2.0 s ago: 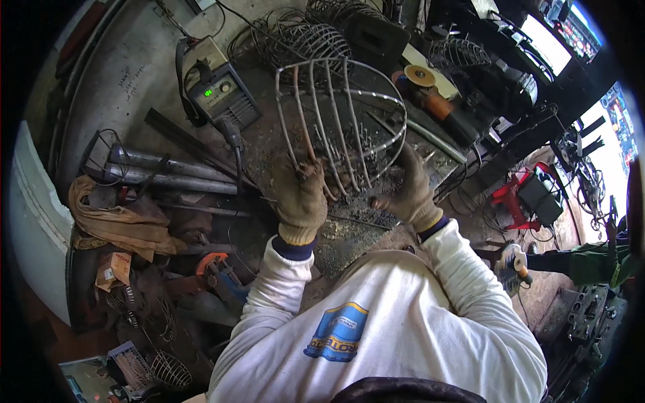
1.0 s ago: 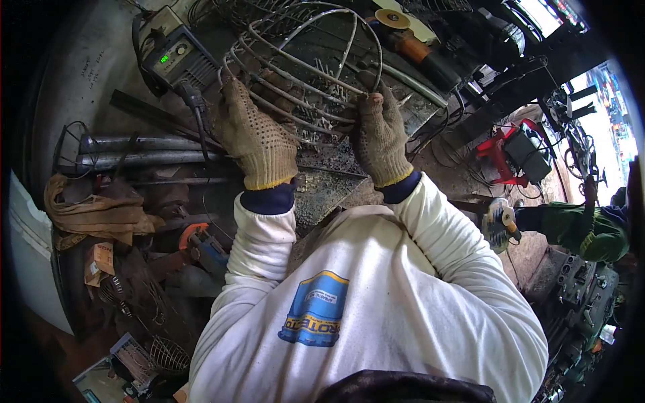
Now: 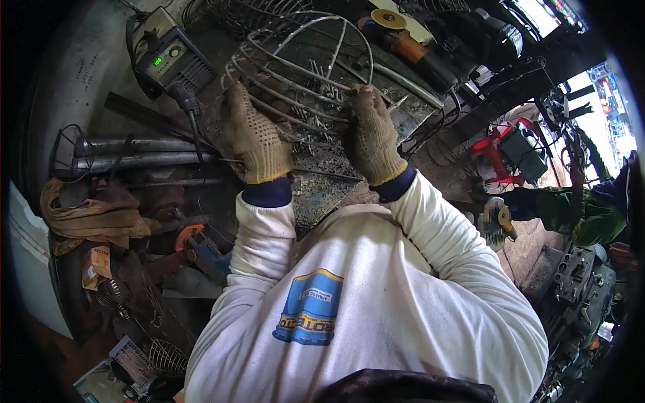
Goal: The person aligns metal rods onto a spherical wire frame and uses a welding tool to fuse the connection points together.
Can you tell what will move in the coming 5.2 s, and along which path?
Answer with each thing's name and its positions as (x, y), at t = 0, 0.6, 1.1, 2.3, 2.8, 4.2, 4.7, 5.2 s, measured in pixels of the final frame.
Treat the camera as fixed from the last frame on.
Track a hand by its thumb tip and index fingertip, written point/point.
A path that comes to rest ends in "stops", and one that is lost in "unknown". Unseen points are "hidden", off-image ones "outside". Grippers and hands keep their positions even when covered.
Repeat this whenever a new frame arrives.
dome-shaped wire frame: (299, 74) (297, 72) (303, 85) (305, 112) stops
thin straight metal rod: (302, 170) (302, 170) (302, 170) (291, 169) (283, 172) hidden (324, 166) (297, 158)
black welding electrode holder: hidden hidden hidden hidden hidden hidden (548, 76) (533, 23)
left hand: (233, 83)/(239, 71) (228, 83)/(234, 70) (225, 65)/(238, 57) (295, 63)/(287, 54) (240, 145)/(233, 144) (350, 216)/(334, 200) (349, 217)/(330, 197) (327, 220)/(304, 196)
right hand: (366, 87)/(346, 92) (364, 94)/(347, 85) (387, 71)/(364, 73) (354, 142)/(344, 155) (357, 186)/(360, 181) (483, 69)/(490, 74) (515, 61)/(516, 65) (521, 30)/(512, 19)

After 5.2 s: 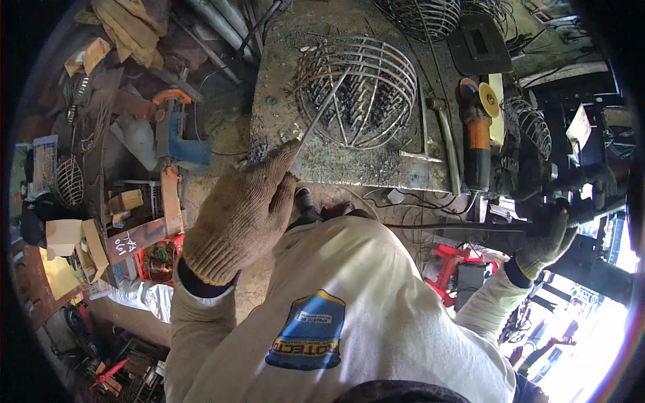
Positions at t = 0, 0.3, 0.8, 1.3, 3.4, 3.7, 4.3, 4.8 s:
black welding electrode holder: (582, 216) (546, 132) (492, 104) (471, 88) (422, 96) (420, 96) (409, 97) (403, 95)
left hand: (289, 185)/(292, 148) (293, 181)/(296, 144) (306, 188)/(313, 137) (299, 195)/(304, 148) (299, 192)/(301, 148) (293, 192)/(295, 149) (297, 193)/(303, 150) (301, 188)/(304, 144)
right hand: (569, 210)/(571, 197) (529, 180)/(535, 145) (486, 153)/(483, 111) (466, 131)/(463, 99) (439, 118)/(430, 97) (434, 117)/(426, 95) (428, 118)/(421, 96) (420, 110)/(414, 90)

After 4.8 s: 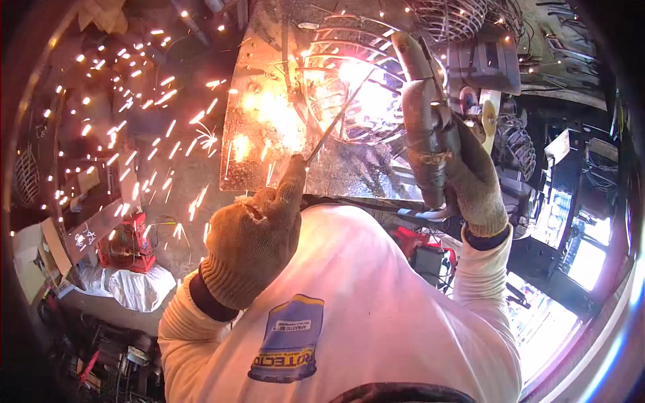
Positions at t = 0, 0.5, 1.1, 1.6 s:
thin straight metal rod: (340, 116) (333, 127) (329, 131) (340, 116)
left hand: (290, 209)/(298, 159) (288, 204)/(299, 163) (272, 206)/(290, 175) (264, 202)/(268, 191)
right hand: (447, 150)/(435, 112) (443, 156)/(432, 126) (450, 158)/(448, 122) (452, 146)/(430, 120)

